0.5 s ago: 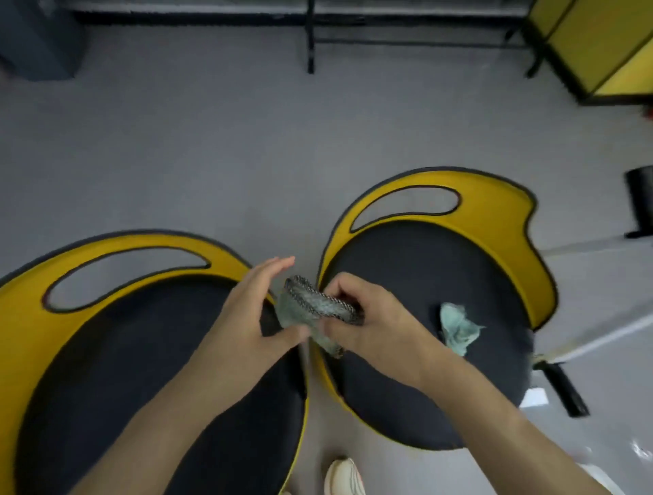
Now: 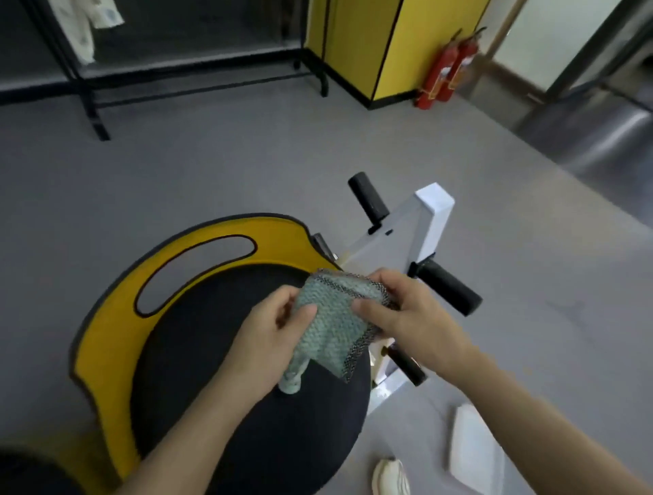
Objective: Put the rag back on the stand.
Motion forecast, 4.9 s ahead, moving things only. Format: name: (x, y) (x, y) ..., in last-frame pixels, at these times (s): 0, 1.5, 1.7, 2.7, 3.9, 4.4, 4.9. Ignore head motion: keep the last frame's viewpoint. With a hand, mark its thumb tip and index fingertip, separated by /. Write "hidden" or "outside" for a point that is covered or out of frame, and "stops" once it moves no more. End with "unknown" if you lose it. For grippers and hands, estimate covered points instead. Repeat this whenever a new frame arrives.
green rag with checkered trim: (337, 322) hidden hidden hidden hidden hidden (446, 287)
green rag with checkered trim: (293, 376) (269, 366) (242, 370) (237, 329) (263, 371) (259, 355) (301, 349)
left hand: (313, 303)/(317, 307) (258, 366)/(260, 369) (221, 365)/(229, 377) (193, 355)/(190, 350) (235, 364)/(230, 367) (235, 348)/(230, 366) (296, 332)/(296, 332)
right hand: (353, 302)/(358, 300) (278, 372)/(265, 353) (247, 357)/(249, 354) (271, 302)/(268, 297) (282, 345)/(289, 343) (269, 333)/(280, 336) (298, 333)/(292, 345)

